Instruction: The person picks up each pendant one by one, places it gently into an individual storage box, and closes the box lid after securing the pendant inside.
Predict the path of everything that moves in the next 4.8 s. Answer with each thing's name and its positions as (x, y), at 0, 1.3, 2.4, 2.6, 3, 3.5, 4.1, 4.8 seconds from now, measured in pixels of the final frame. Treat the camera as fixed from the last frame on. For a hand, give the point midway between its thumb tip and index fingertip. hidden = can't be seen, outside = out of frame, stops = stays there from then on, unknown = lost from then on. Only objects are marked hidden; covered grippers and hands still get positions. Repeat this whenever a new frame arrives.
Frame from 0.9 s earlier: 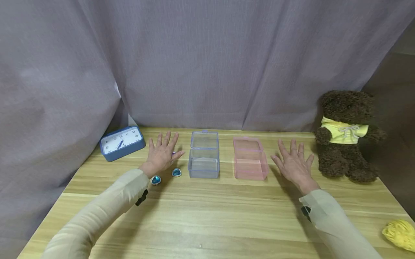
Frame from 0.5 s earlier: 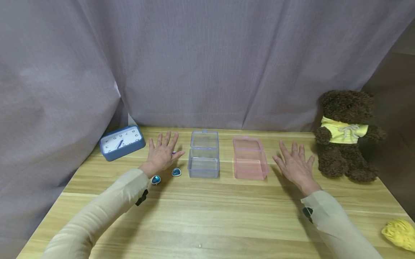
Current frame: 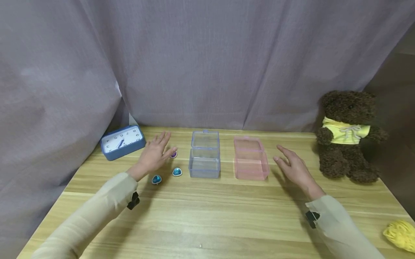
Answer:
purple heart pendant: hidden (155, 156) (156, 156) (156, 155) (155, 156) (165, 142) (222, 141) (252, 156)
left hand: (181, 140) (168, 148) (160, 152) (164, 153) (164, 157) (175, 144) (230, 140) (259, 155)
right hand: (282, 150) (258, 146) (267, 158) (268, 158) (268, 158) (268, 158) (270, 160) (270, 161)

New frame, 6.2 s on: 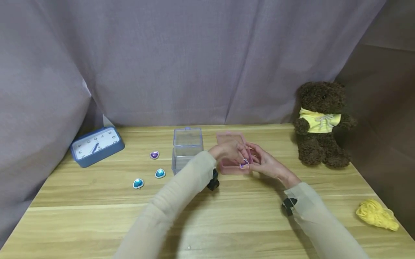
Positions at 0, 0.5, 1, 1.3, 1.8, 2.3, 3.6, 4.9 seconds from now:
purple heart pendant: (154, 155) (154, 155) (154, 155) (154, 155) (154, 155) (154, 155) (155, 155) (227, 138)
left hand: (252, 161) (251, 165) (252, 165) (250, 164) (249, 164) (248, 152) (164, 155) (234, 137)

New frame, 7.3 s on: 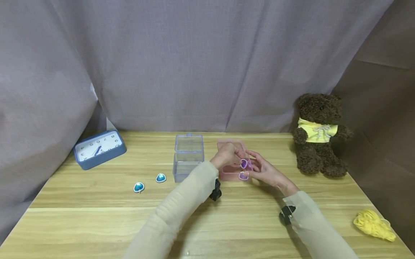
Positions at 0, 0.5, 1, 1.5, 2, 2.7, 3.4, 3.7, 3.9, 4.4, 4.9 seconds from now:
left hand: (248, 162) (247, 162) (246, 162) (247, 162) (247, 160) (248, 154) (182, 151) (155, 166) (148, 175) (148, 183) (147, 185)
right hand: (252, 162) (252, 162) (252, 162) (252, 162) (252, 162) (254, 161) (230, 159) (210, 163) (207, 162) stops

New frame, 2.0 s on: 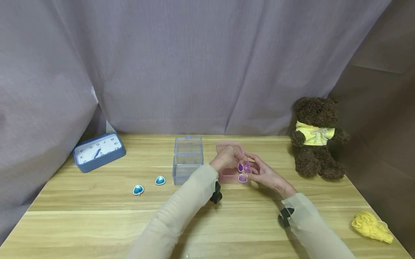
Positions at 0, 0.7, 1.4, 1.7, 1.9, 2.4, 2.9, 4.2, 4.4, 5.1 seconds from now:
blue heart pendant: (138, 190) (138, 190) (138, 190) (138, 190) (138, 190) (139, 188) (138, 188) (189, 162) (192, 164) (196, 172)
left hand: (246, 163) (247, 157) (182, 154) (155, 168) (148, 177) (148, 185) (146, 187) (196, 160) (199, 161) (203, 168)
right hand: (251, 164) (252, 163) (229, 162) (209, 165) (206, 164) stops

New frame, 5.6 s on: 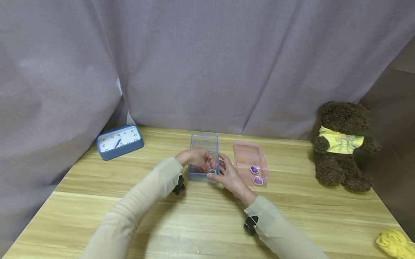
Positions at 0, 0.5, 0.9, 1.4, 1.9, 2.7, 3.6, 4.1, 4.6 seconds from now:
blue heart pendant: (175, 175) (175, 175) (175, 175) (175, 175) (176, 174) (174, 172) (206, 157) (213, 161) (213, 165)
left hand: (218, 170) (218, 172) (218, 172) (203, 159) (185, 173) (183, 173) (212, 156) (218, 160) (218, 163)

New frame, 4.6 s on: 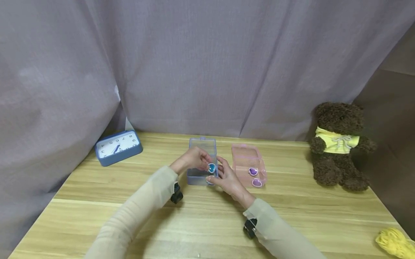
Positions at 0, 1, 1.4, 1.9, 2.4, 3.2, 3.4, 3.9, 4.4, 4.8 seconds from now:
left hand: (217, 166) (216, 167) (216, 166) (216, 166) (211, 149) (195, 144) (195, 143) (198, 142) (203, 140) (200, 152)
right hand: (219, 166) (219, 166) (219, 167) (219, 167) (238, 155) (263, 157) (240, 165) (222, 168) stops

